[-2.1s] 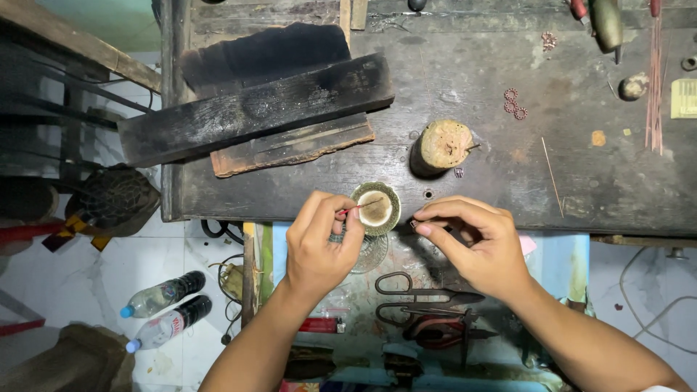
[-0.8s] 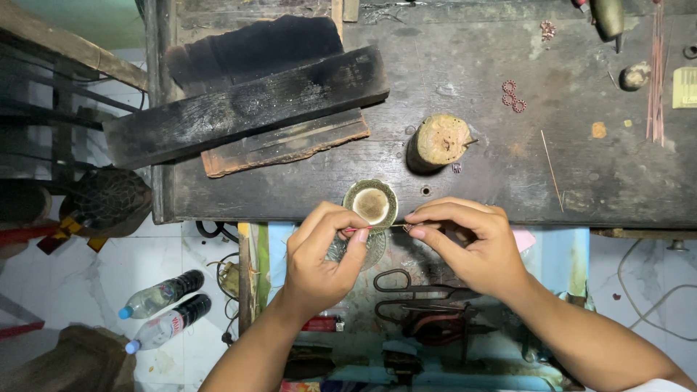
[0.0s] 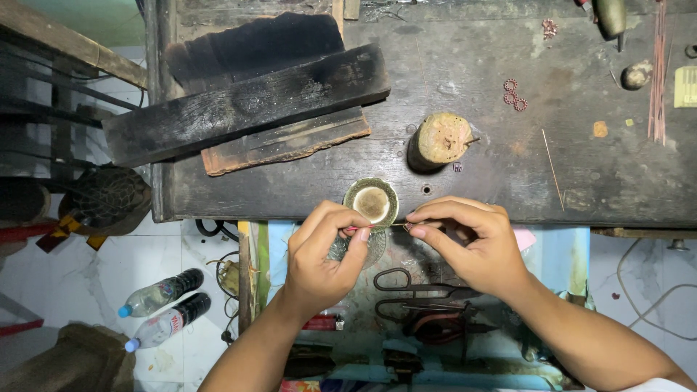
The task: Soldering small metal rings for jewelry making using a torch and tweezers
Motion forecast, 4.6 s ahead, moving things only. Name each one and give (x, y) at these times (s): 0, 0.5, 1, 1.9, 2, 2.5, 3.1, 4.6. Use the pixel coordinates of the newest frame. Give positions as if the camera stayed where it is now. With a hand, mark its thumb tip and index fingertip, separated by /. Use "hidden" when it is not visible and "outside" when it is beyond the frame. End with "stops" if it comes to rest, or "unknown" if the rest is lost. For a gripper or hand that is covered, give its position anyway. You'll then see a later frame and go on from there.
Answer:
thin red-handled applicator: (371, 226) (371, 227) (371, 227) (373, 227) (373, 227) (355, 220) (351, 207) (374, 227)
small metal ring piece: (407, 226) (407, 227) (408, 226) (408, 226) (407, 226) (407, 222) (416, 216) (411, 225)
left hand: (364, 226)/(368, 224) (363, 225)/(368, 224) (364, 225)/(368, 223) (367, 228)/(370, 226) (366, 228)/(369, 226) (355, 218)/(359, 218) (348, 207)/(352, 206) (365, 224)/(370, 224)
right hand: (413, 227)/(411, 223) (412, 229)/(411, 224) (411, 228)/(411, 224) (410, 228)/(412, 225) (410, 228)/(412, 225) (411, 227)/(415, 224) (421, 220)/(423, 212) (415, 228)/(417, 222)

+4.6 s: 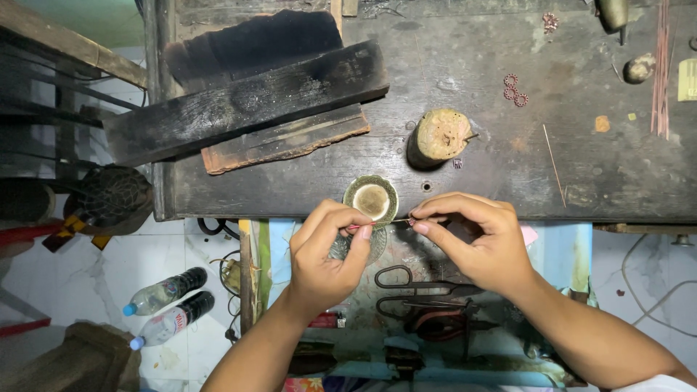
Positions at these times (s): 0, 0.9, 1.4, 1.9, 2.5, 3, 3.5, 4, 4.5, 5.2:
thin red-handled applicator: (374, 223) (373, 223) (373, 223) (374, 224) (374, 225) (350, 203) stops
small metal ring piece: (412, 221) (411, 221) (411, 221) (411, 219) (410, 218) (410, 219) (403, 249) (399, 249) hidden hidden
left hand: (365, 221)/(370, 220) (366, 222)/(371, 221) (366, 223)/(370, 221) (367, 224)/(372, 223) (366, 223)/(370, 223) (340, 207)/(345, 206) (391, 258)/(402, 247) (393, 257)/(396, 251) (296, 165)/(298, 163) (313, 89)/(304, 84)
right hand: (415, 224)/(417, 218) (415, 224)/(417, 219) (414, 224)/(416, 217) (413, 224)/(416, 219) (414, 224)/(418, 219) (414, 226)/(420, 218) (418, 264)/(444, 246) (411, 260)/(447, 228) (426, 253)/(454, 218) (421, 259)/(438, 225)

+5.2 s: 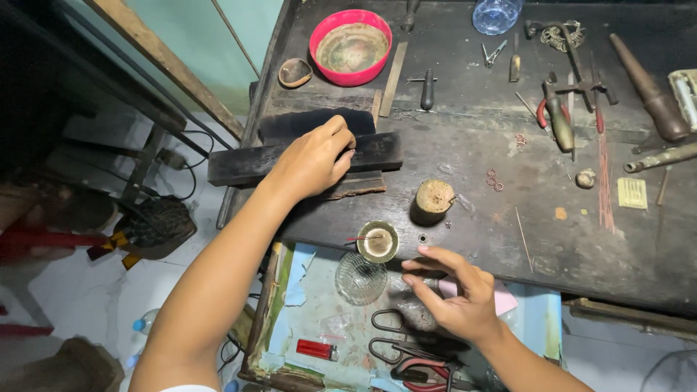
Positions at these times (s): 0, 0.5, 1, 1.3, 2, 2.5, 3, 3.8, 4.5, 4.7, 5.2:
light blue workbench drawer: (405, 332) (405, 332) (402, 332) (401, 328) (403, 303) stops
soldering torch: hidden hidden hidden hidden (211, 175) (139, 305) (236, 297) (361, 288) (380, 277) (373, 277) (369, 272)
red lighter: (317, 350) (317, 350) (317, 350) (317, 350) (317, 350) (317, 350) (317, 350) (332, 300) (324, 255) (324, 244) (348, 223)
left hand: (351, 154)/(346, 150) (349, 156)/(345, 151) (282, 152)/(283, 146) (126, 177)/(124, 174) (204, 165)/(212, 166) (162, 327)/(164, 310) (261, 323)/(267, 311) (325, 296)/(325, 295) (330, 260)/(331, 264) (325, 214)/(336, 253) (343, 198)/(359, 227)
right hand: (407, 279)/(421, 251) (406, 280)/(420, 252) (358, 365)/(352, 345) (327, 386)/(334, 378) (351, 351)/(363, 325) outside/(213, 324) (277, 353)/(273, 343) (362, 339)/(355, 339) (360, 340)/(383, 295) (360, 346)/(382, 301) (352, 338)/(380, 288)

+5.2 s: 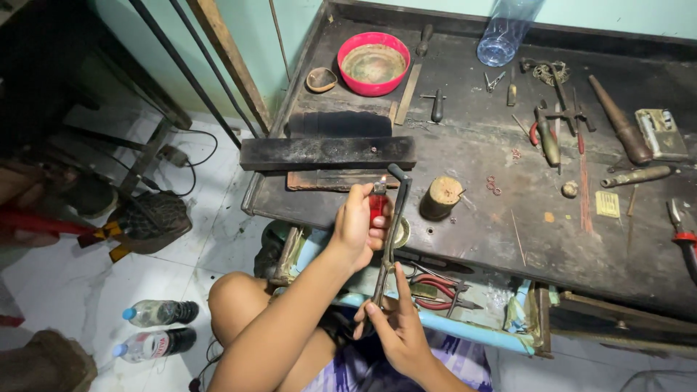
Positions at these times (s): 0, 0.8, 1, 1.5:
soldering torch: (389, 250) (357, 236) (340, 216) (345, 220)
red lighter: (377, 203) (329, 249) stops
left hand: (372, 183)/(385, 209) (357, 270)/(352, 253) (332, 249)/(326, 223) (334, 254)/(331, 230)
right hand: (370, 309)/(398, 264) (348, 297)/(366, 248) (317, 325)/(320, 297) (322, 331)/(319, 322)

